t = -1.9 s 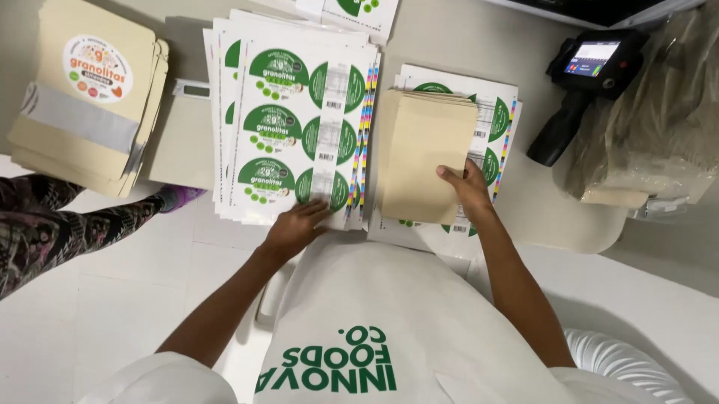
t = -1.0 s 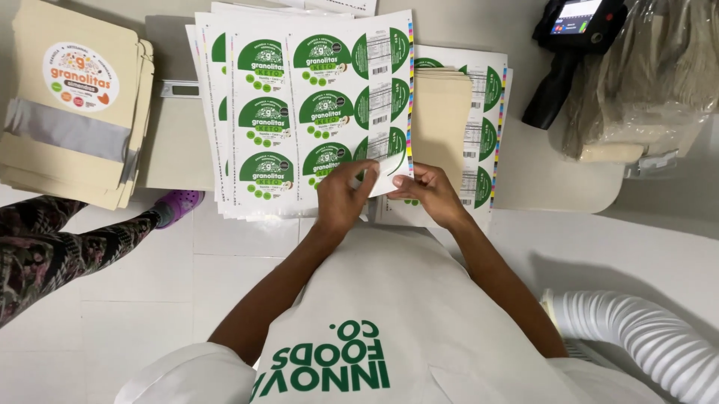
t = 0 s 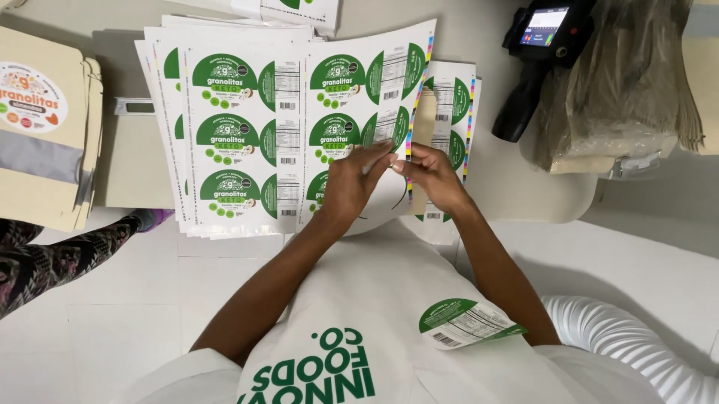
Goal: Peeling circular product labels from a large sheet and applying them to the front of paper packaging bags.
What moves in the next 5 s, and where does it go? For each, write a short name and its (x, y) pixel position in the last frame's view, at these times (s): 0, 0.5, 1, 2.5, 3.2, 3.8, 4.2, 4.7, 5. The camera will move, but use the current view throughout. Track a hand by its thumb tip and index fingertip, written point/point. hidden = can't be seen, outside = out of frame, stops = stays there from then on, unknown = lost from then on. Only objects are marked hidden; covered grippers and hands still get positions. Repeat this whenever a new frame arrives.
sheet of green round labels: (365, 129) (376, 136) (365, 156) (239, 30) stops
round green nutrition label: (385, 129) (357, 267) (352, 302) (352, 302) (352, 302) (352, 302) (351, 200) (392, 145) (390, 146)
round green nutrition label: (395, 73) (421, 87) (397, 117) (393, 148) (392, 137) (456, 146) (462, 153) stops
kraft paper bag: (393, 154) (393, 154) (393, 154) (393, 154) (393, 154) (458, 158) (465, 165) stops
left hand: (395, 158)/(395, 143) (321, 277)/(333, 279) (402, 158)/(405, 133) (382, 130)/(366, 128) (369, 109)/(363, 80) (377, 209)/(382, 216) (349, 179)/(344, 171) (378, 120)/(375, 125) (372, 124)/(361, 129)
right hand: (394, 164)/(387, 152) (454, 165)/(446, 152) (405, 148)/(431, 162) (417, 138)/(406, 146) (399, 130)/(406, 113) (482, 172)/(491, 163) (463, 157)/(458, 156) (414, 119)/(419, 136) (406, 123)/(422, 128)

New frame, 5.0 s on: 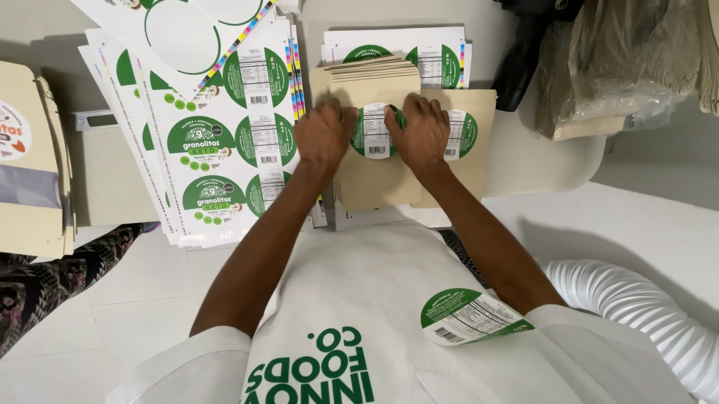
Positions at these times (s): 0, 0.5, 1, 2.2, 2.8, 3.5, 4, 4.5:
sheet of green round labels: (189, 25) (189, 25) (189, 25) (189, 25) (183, 27) outside (124, 19) (124, 19)
sheet of green round labels: (228, 140) (228, 140) (228, 140) (228, 140) (228, 140) (228, 140) (237, 155) (238, 161)
round green nutrition label: (472, 316) (472, 316) (476, 329) (378, 130) (477, 139) stops
round green nutrition label: (377, 131) (384, 137) (462, 143) (462, 143) hidden hidden hidden hidden
round green nutrition label: (267, 193) (267, 193) (267, 193) (267, 193) (267, 193) (267, 193) (268, 213) (277, 215)
round green nutrition label: (265, 140) (265, 140) (265, 140) (265, 140) (265, 140) (265, 140) (271, 161) (272, 155)
round green nutrition label: (255, 77) (255, 77) (255, 77) (255, 77) (255, 77) (255, 77) (268, 103) (255, 97)
kraft paper bag: (377, 141) (384, 152) (462, 154) (462, 154) hidden hidden hidden hidden
left hand: (351, 115)/(341, 122) (356, 109)/(351, 101) (463, 296)/(467, 287) (345, 102)/(339, 86) (235, 99)/(193, 84) outside (306, 244)/(293, 180) (311, 242)/(310, 241)
right hand: (389, 110)/(407, 114) (406, 163)/(437, 133) (491, 163)/(509, 153) (372, 178)/(367, 151) (505, 151)/(530, 143) (401, 103)/(406, 92) (342, 136)/(342, 128) (296, 217)/(312, 224)

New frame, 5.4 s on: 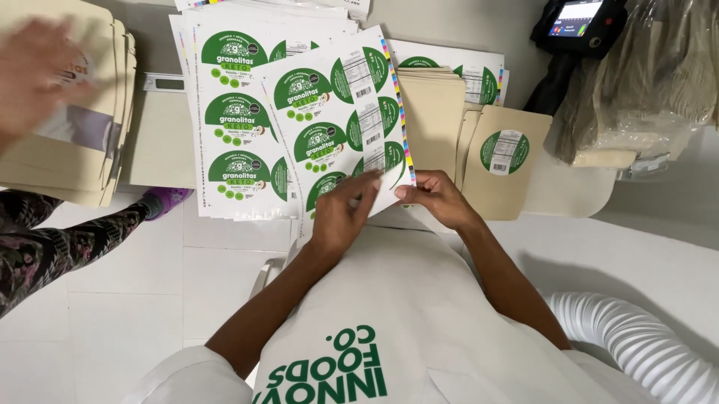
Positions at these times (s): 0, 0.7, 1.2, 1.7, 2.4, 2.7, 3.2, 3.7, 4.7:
sheet of green round labels: (339, 129) (368, 109) (393, 117) (388, 111) (390, 113) (362, 76) outside stops
round green nutrition label: (379, 164) (488, 318) stops
round green nutrition label: (372, 122) (394, 111) (417, 124) (370, 224) (352, 295) stops
round green nutrition label: (359, 75) (392, 45) (431, 56) (436, 63) (413, 74) outside (335, 82) (439, 141) (435, 132)
kraft paper bag: (433, 132) (433, 132) (433, 132) (433, 132) (433, 132) (433, 132) (433, 132) (433, 132) (442, 144)
left hand: (380, 182)/(382, 173) (418, 139)/(410, 112) (417, 143)/(423, 130) (342, 201)/(355, 192) (405, 106)/(414, 90) (203, 17)/(209, 20) (327, 110)/(320, 90) (430, 113)/(421, 122) (427, 105)/(428, 95)
right hand: (392, 191)/(385, 186) (409, 149)/(405, 129) (417, 153)/(414, 138) (444, 153)/(436, 141) (416, 114)/(409, 102) (414, 70)/(421, 75) (389, 22)/(352, 78) (466, 115)/(463, 139) (448, 158)/(476, 131)

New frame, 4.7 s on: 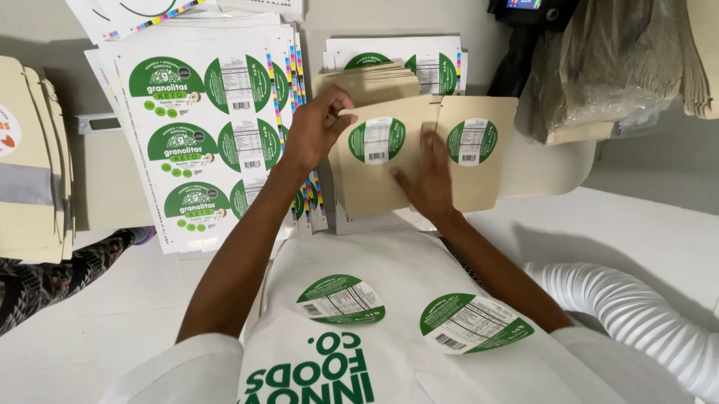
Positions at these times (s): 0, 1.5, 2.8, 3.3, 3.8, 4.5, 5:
round green nutrition label: (475, 323) (475, 323) (397, 158) (379, 129) (378, 132) (466, 130) (449, 146)
round green nutrition label: (340, 301) (378, 132) (477, 145) (477, 145) (477, 145) hidden hidden
round green nutrition label: (376, 140) (473, 142) hidden hidden hidden hidden hidden
round green nutrition label: (249, 199) (249, 199) (249, 199) (249, 199) (249, 199) (261, 199) (268, 196)
round green nutrition label: (248, 146) (248, 146) (248, 146) (248, 146) (248, 146) (256, 142) (259, 136)
kraft paper bag: (382, 155) (472, 153) hidden hidden hidden hidden hidden
kraft paper bag: hidden hidden (380, 143) (380, 143) (380, 143) (467, 147) (458, 157)
left hand: (355, 119)/(352, 108) (355, 110)/(346, 105) (377, 138)/(368, 130) (359, 107)/(357, 103) (352, 108)/(348, 92) (267, 243)/(275, 201) (281, 242)/(266, 218)
right hand: (394, 166)/(421, 133) (397, 110)/(412, 118) (429, 128)/(414, 138) (397, 101)/(406, 115) (375, 184)/(370, 156) (477, 145)/(510, 131) (287, 224)/(289, 220)

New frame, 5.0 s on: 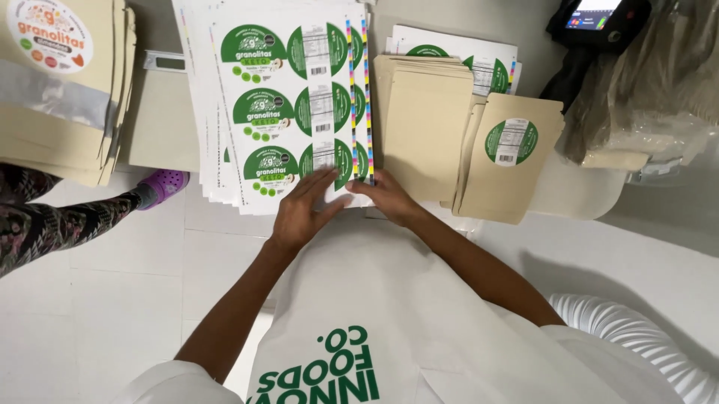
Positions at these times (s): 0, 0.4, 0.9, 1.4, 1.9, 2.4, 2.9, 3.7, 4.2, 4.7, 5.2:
sheet of green round labels: (290, 110) (295, 116) (309, 113) (378, 103) (394, 112) (395, 102) (384, 80) (336, 22) outside stops
round green nutrition label: (325, 164) (324, 166) (339, 160) (496, 290) stops
round green nutrition label: (321, 109) (331, 114) (345, 101) (410, 107) (411, 123) (369, 268) (358, 267) stops
round green nutrition label: (317, 50) (327, 57) (335, 48) (417, 41) (437, 61) (429, 51) (406, 36) outside (315, 70) (419, 146) (414, 125)
left hand: (347, 201)/(339, 175) (328, 188)/(328, 181) (314, 158)/(319, 159) (440, 281)/(465, 271) (403, 139)/(409, 130) (340, 251)/(360, 242) (422, 85)/(423, 56) outside (320, 104)/(323, 91) (397, 128)/(392, 131) (397, 106)/(393, 104)
right hand: (358, 183)/(356, 182) (338, 192)/(334, 183) (366, 173)/(370, 175) (427, 144)/(425, 134) (415, 152)/(409, 136) (460, 130)/(453, 118) (415, 90)/(412, 73) (405, 7)/(416, 9) (375, 16)/(350, 75) (444, 123)/(436, 147) (434, 106)/(440, 125)

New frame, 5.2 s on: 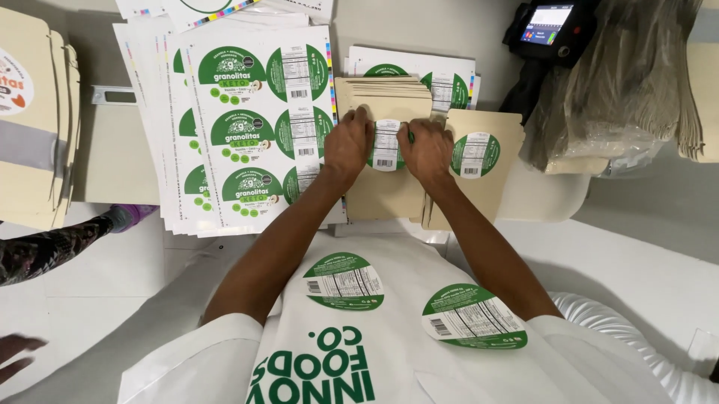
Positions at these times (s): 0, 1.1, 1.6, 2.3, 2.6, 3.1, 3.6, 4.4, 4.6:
round green nutrition label: (474, 316) (474, 316) (474, 316) (474, 316) (474, 316) (473, 323) (392, 149) (388, 143) (394, 153)
round green nutrition label: (343, 282) (334, 202) (387, 149) (384, 145) (387, 148) (479, 163) stops
round green nutrition label: (386, 145) (474, 156) (475, 156) (475, 156) (475, 156) hidden hidden hidden hidden
kraft paper bag: (388, 157) (476, 170) (477, 170) (477, 170) (477, 170) hidden hidden hidden hidden
kraft paper bag: hidden (389, 155) (389, 155) (389, 155) (391, 163) (479, 172) stops
left hand: (368, 127)/(364, 125) (324, 189)/(320, 179) (375, 127)/(369, 130) (363, 119)/(364, 100) (368, 120)/(367, 111) (477, 302)/(482, 296) (377, 128)/(373, 133) (364, 116)/(362, 102) (370, 134)/(365, 121)
right hand: (404, 124)/(412, 142) (484, 166)/(493, 159) (411, 126)/(415, 143) (370, 183)/(363, 160) (410, 173)/(439, 143) (504, 176)/(524, 167) (416, 129)/(415, 138) (382, 185)/(383, 165) (424, 174)/(432, 174)

